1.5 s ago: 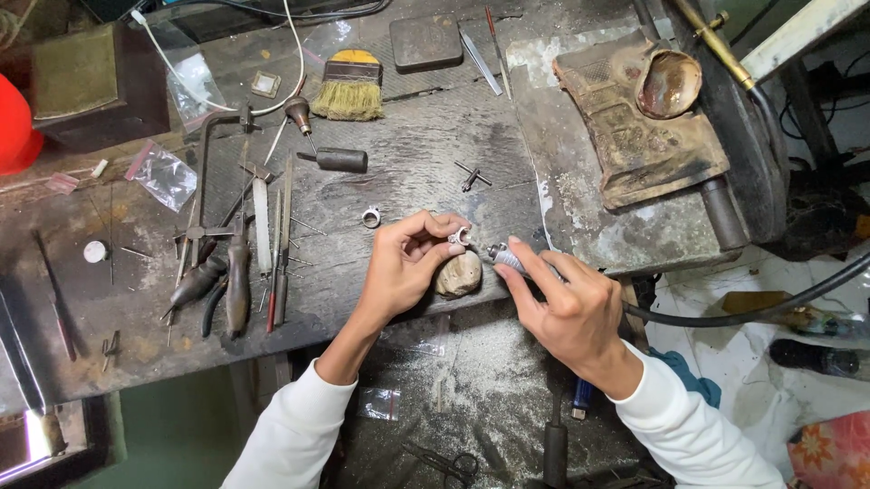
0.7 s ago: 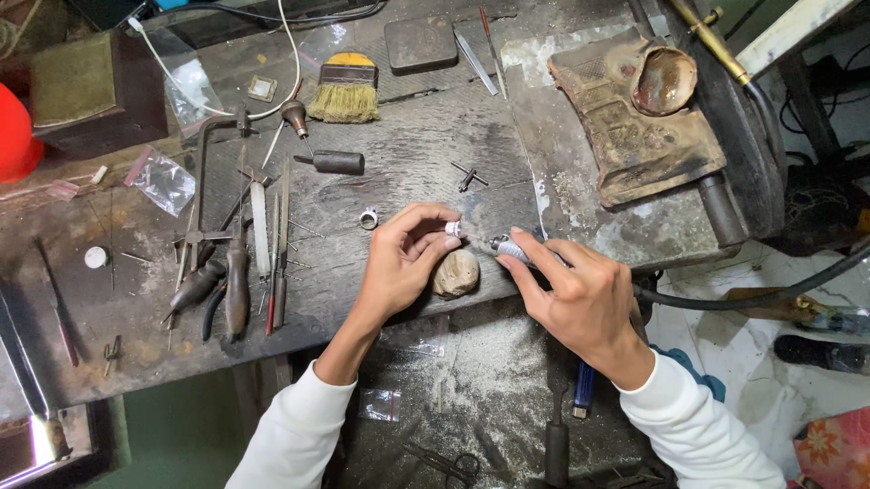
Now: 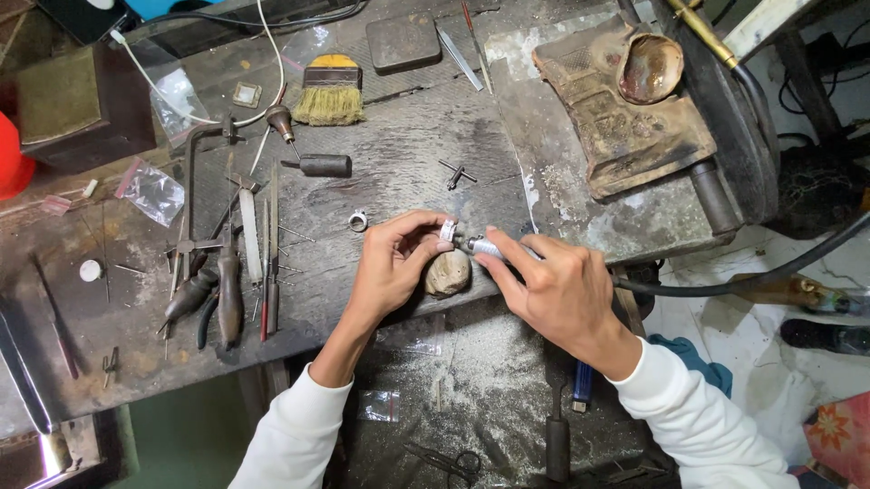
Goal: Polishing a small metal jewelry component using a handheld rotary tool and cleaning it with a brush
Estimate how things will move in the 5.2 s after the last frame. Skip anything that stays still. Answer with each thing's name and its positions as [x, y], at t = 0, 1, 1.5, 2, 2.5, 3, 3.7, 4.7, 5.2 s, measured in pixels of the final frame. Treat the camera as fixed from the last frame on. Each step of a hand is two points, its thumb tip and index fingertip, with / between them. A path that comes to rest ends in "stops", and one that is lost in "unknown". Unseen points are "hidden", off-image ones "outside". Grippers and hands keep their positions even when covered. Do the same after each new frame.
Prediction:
silver rotary tool handpiece with black flexible shaft: [492, 249] [513, 246] [503, 244] [496, 252] [496, 250] [496, 249] [502, 250] [507, 248] [512, 246]
left hand: [451, 241]/[451, 225] [440, 229]/[440, 200] [447, 237]/[442, 205] [451, 244]/[452, 216] [455, 241]/[455, 214] [451, 241]/[452, 213] [450, 243]/[439, 221] [451, 243]/[444, 216] [438, 228]/[438, 201]
right hand: [480, 257]/[485, 240] [501, 253]/[504, 235] [489, 252]/[495, 232] [482, 258]/[487, 241] [482, 251]/[487, 233] [482, 251]/[489, 233] [490, 256]/[496, 238] [493, 253]/[500, 234] [499, 249]/[503, 228]

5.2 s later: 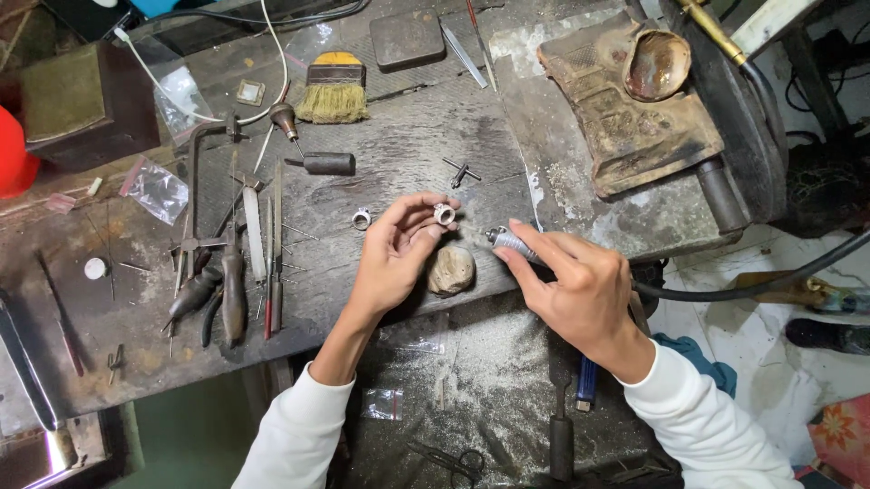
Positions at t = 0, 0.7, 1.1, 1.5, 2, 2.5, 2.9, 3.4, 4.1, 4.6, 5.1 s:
small silver ring: [444, 215] [450, 229] [447, 235] [449, 235] [454, 230] [457, 234] [456, 236] [453, 239] [435, 216] [435, 217] [433, 225]
left hand: [442, 227]/[442, 199] [455, 243]/[444, 205] [458, 247]/[443, 238] [454, 247]/[446, 229] [456, 237]/[458, 212] [463, 242]/[469, 214] [463, 244]/[463, 224] [462, 244]/[452, 238] [429, 225]/[425, 209] [435, 225]/[445, 222] [440, 234]/[446, 234]
right hand: [503, 248]/[507, 227] [494, 251]/[500, 232] [493, 262]/[500, 243] [494, 260]/[501, 241] [499, 259]/[506, 238] [499, 256]/[504, 238] [496, 259]/[505, 242] [498, 269]/[508, 249] [493, 237]/[507, 215] stops

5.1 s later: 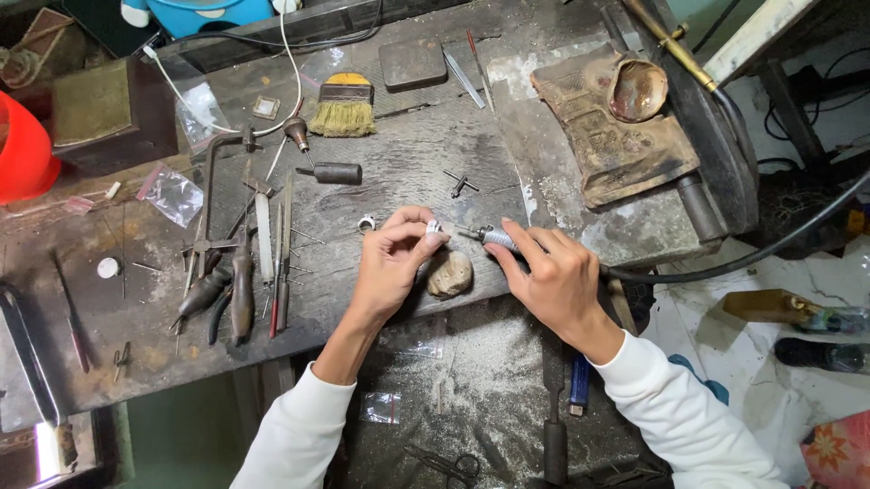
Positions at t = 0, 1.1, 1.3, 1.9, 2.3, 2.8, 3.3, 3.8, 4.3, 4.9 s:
small silver ring: [434, 228] [432, 241] [418, 239] [355, 327] [339, 322] [353, 319] [373, 310] hidden hidden [381, 314]
yellow-handled bristle brush: [344, 106] [344, 106] [344, 106] [344, 106] [333, 104] [376, 200] [458, 313] [406, 326] [407, 320] [432, 306]
left hand: [440, 237]/[446, 237] [446, 259]/[436, 247] [430, 255]/[417, 250] [343, 333]/[354, 345] [326, 333]/[334, 309] [352, 326]/[342, 299] [378, 315]/[375, 302] [347, 316]/[398, 311] [374, 329]/[370, 292] [378, 323]/[347, 287]
right hand: [490, 245]/[504, 224] [490, 248]/[504, 227] [485, 248]/[496, 226] [406, 175]/[405, 153] [328, 106]/[328, 50] [374, 207]/[390, 167] [460, 332]/[461, 312] [401, 330]/[414, 321] [415, 336]/[420, 314] [429, 321]/[442, 308]

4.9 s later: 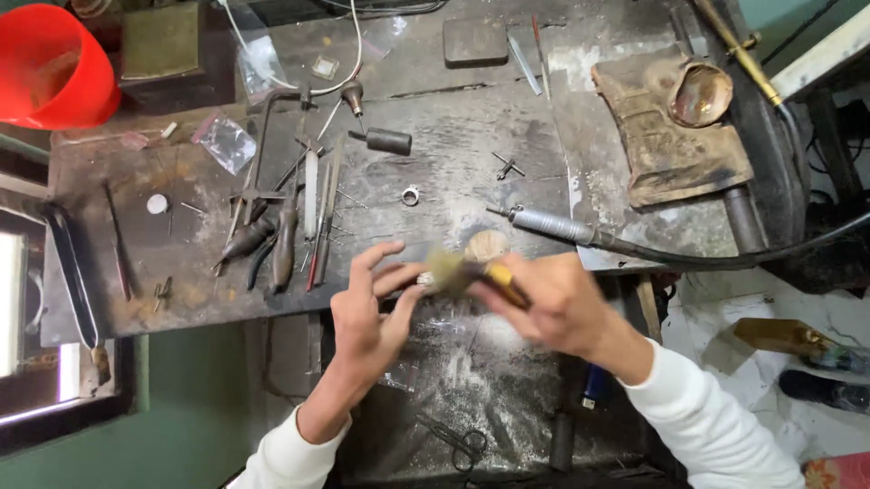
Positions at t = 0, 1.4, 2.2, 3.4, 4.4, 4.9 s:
small silver ring: [426, 278] [395, 208] stops
small silver ring: [411, 196] [411, 196] [493, 212] stops
yellow-handled bristle brush: [476, 277] [564, 119] stops
left hand: [422, 286]/[400, 246] [389, 209]/[385, 170] [500, 222]/[493, 182] [498, 225]/[498, 198] stops
right hand: [473, 289]/[488, 279] [521, 234]/[530, 197] [562, 235]/[559, 230] [543, 233]/[536, 223] stops

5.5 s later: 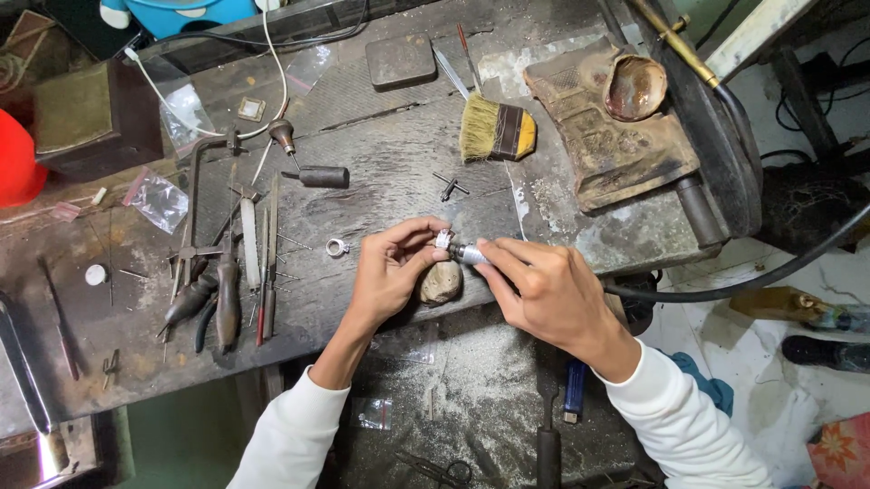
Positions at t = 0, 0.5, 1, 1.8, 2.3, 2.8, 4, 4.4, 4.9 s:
small silver ring: [443, 240] [443, 241] [443, 240] [443, 240] [444, 242] [443, 241] [443, 241] [443, 242] [431, 225]
silver rotary tool handpiece with black flexible shaft: [477, 255] [478, 254] [480, 252] [478, 256] [480, 253] [483, 255] [481, 258] [482, 252] [503, 254]
left hand: [446, 251]/[442, 220] [447, 250]/[444, 222] [447, 251]/[444, 222] [448, 250]/[445, 224] [448, 250]/[445, 227] [447, 251]/[446, 227] [444, 249]/[442, 222] [446, 251]/[441, 223] [424, 228]/[430, 208]

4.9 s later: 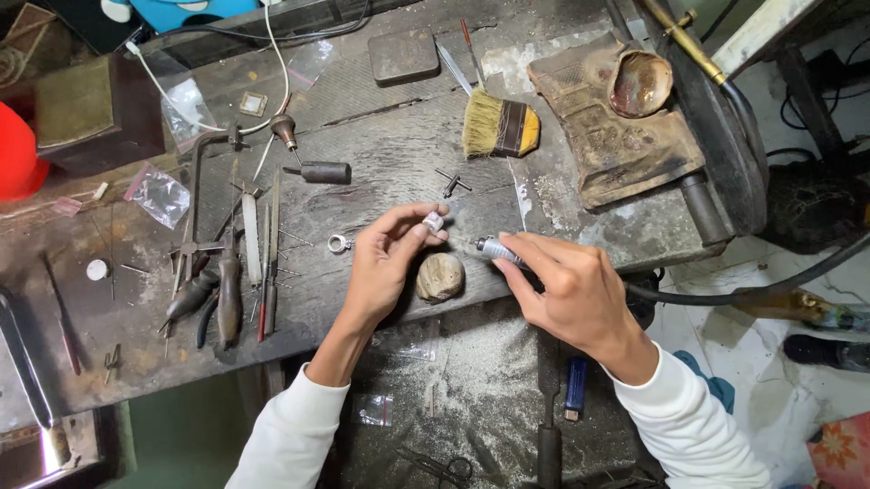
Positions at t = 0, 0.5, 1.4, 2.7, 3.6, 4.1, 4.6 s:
small silver ring: [434, 221] [440, 227] [445, 233] stops
silver rotary tool handpiece with black flexible shaft: [506, 251] [498, 251] [482, 252] stops
left hand: [426, 225]/[433, 205] [440, 237]/[437, 207] [447, 243]/[447, 217] [442, 244]/[443, 218] [448, 244]/[449, 221] stops
right hand: [498, 260]/[494, 243] [494, 259]/[489, 245] [480, 260]/[476, 245] stops

